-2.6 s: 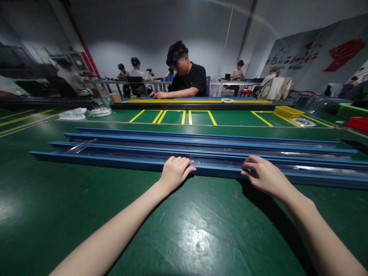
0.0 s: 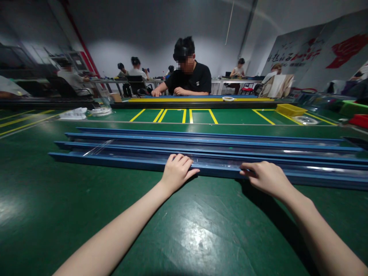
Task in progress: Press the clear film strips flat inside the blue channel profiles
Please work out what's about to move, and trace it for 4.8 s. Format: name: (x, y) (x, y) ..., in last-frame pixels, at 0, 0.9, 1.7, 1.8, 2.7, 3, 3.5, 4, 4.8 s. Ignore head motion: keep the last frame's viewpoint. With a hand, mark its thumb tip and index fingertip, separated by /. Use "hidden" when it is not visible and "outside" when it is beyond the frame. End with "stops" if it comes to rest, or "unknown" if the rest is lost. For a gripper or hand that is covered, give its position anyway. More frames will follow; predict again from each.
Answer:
right hand: (243, 171)/(242, 172) (243, 171)/(244, 174) (242, 171)/(243, 174) (242, 171)/(243, 174) (242, 171)/(244, 175) (242, 172)/(244, 175) (232, 173)/(239, 174) (219, 172)/(216, 170) (244, 172)/(243, 173)

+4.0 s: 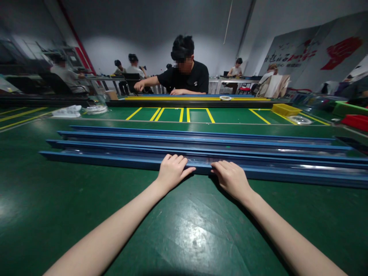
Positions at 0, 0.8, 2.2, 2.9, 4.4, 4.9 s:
long blue channel profile with clear film: (207, 165) (219, 167) (221, 166) (221, 167) (216, 166) (215, 167)
right hand: (214, 171)/(212, 169) (239, 171)/(239, 172) (243, 171)/(242, 169) (242, 171)/(242, 169) (223, 170)/(222, 170) (224, 170)/(225, 171)

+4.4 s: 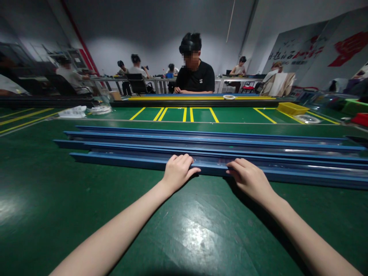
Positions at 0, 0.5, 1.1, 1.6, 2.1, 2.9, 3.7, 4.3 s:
long blue channel profile with clear film: (221, 166) (221, 167) (232, 168) (228, 166) (227, 166) (228, 167) (236, 170) (240, 170)
right hand: (229, 170)/(228, 170) (230, 170)/(231, 171) (261, 173)/(256, 173) (231, 175)/(233, 169) (226, 173)/(232, 172) (227, 173)/(232, 172) (244, 173)/(248, 173) (253, 172)/(256, 173)

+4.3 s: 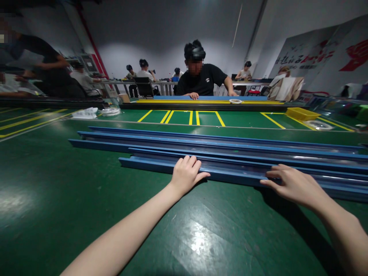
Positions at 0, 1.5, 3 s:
right hand: (262, 178)/(265, 179) (261, 179)/(264, 178) (238, 177)/(243, 180)

